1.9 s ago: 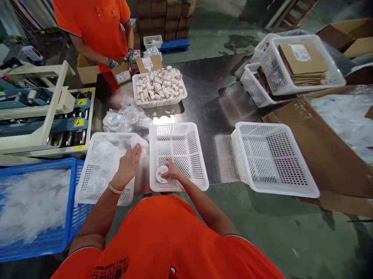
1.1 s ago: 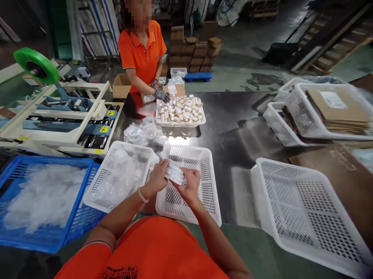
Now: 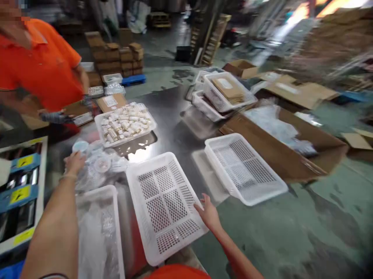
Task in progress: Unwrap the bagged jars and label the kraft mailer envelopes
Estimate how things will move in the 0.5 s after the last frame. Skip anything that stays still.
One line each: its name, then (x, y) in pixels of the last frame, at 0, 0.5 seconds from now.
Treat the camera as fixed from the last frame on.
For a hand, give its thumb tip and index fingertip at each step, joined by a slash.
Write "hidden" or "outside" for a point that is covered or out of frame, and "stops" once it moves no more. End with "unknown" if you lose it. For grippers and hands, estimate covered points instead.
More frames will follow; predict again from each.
white perforated plastic basket: (165, 205) (218, 174)
left hand: (86, 153)/(86, 152) (137, 179)/(130, 165)
right hand: (196, 204)/(197, 196) (264, 194)/(262, 188)

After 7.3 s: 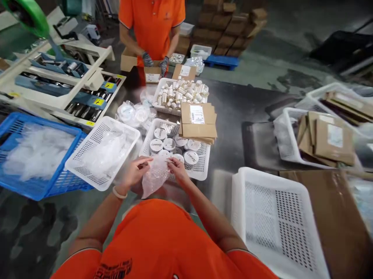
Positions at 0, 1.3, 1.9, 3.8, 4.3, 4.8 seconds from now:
clear bubble bag: (155, 175) hidden hidden (261, 218) stops
clear bubble bag: hidden (109, 148) (110, 147) (141, 175) stops
stack of round white jars: hidden hidden hidden (171, 147) (156, 148) (145, 172)
left hand: (149, 166)/(154, 160) (104, 139)/(105, 141) (108, 131)/(102, 133) (141, 180)/(145, 178) (136, 180)/(142, 180) (141, 176)/(142, 170)
right hand: (165, 162)/(166, 161) (234, 184)/(235, 175) (157, 160)/(159, 160) (170, 149)/(171, 149) (153, 150)/(158, 143) (143, 182)/(145, 168)

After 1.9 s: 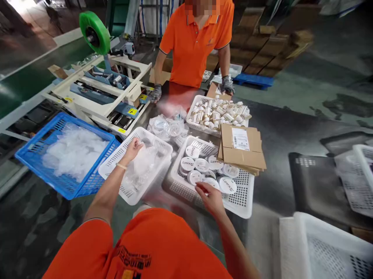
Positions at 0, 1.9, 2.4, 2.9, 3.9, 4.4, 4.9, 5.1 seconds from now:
clear bubble bag: (142, 159) (169, 193) (170, 192) (178, 199) (195, 210) (204, 214) stops
stack of round white jars: hidden (204, 168) (186, 166) (178, 194) (194, 207) (197, 210) stops
clear bubble bag: hidden hidden hidden hidden (140, 166) (155, 170) (182, 189) (183, 195)
left hand: (143, 143)/(137, 144) (168, 200)/(171, 198) (164, 199)/(169, 199) (171, 196)/(172, 189) (145, 173)/(149, 168) (158, 170)/(154, 174) unknown
right hand: (195, 184)/(195, 184) (203, 170)/(203, 170) (183, 168)/(188, 160) (179, 207)/(180, 190) (208, 208)/(206, 212) (183, 191)/(183, 177) (198, 190)/(201, 191) (186, 197)/(187, 193)

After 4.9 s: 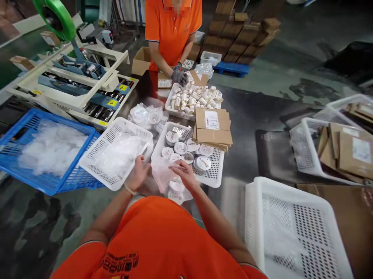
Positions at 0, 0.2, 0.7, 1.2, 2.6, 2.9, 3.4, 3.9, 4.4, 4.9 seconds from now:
clear bubble bag: (161, 170) (162, 176) (154, 181) (148, 173) (154, 178) (159, 184) (168, 179) (162, 178) stops
stack of round white jars: hidden hidden (168, 154) (168, 158) (155, 173) (159, 184) (168, 180) (163, 177) stops
clear bubble bag: hidden hidden hidden hidden hidden hidden hidden (132, 148) (155, 161) (158, 161)
right hand: (171, 167)/(175, 169) (163, 176)/(164, 173) (177, 161)/(170, 155) (166, 160)/(167, 151) (153, 180)/(158, 168) (160, 183)/(157, 174) (170, 190)/(171, 192) (186, 190)/(185, 189) unknown

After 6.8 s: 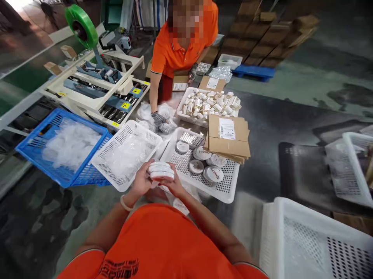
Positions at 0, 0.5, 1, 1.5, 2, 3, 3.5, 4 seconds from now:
clear bubble bag: (160, 177) (163, 180) (184, 162) (180, 167) (175, 164) (178, 164) stops
stack of round white jars: (161, 171) (163, 178) (184, 161) (182, 167) (176, 164) (179, 164) stops
clear bubble bag: hidden hidden hidden hidden (140, 150) (164, 174) (150, 163) (153, 154)
stack of round white jars: hidden hidden hidden hidden hidden (198, 167) (196, 168) (180, 148)
right hand: (158, 182)/(163, 167) (163, 180)/(157, 171) (180, 171)/(178, 163) (182, 167)/(182, 167) (177, 169)/(177, 165) (167, 167)/(168, 171) (192, 168)/(191, 164) (177, 146)/(183, 142)

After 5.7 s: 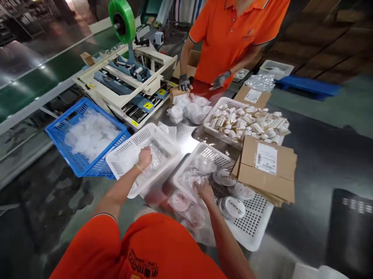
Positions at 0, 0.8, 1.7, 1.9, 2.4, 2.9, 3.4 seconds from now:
clear bubble bag: hidden (163, 156) (180, 184) (162, 172) (171, 185) (179, 186) (188, 187)
stack of round white jars: (233, 208) (233, 208) (233, 208) (229, 206) (222, 208) (211, 203) (197, 196)
right hand: (195, 182)/(201, 180) (183, 178)/(182, 177) (209, 189)/(210, 190) (225, 199)/(233, 194) (222, 196)/(229, 200) unknown

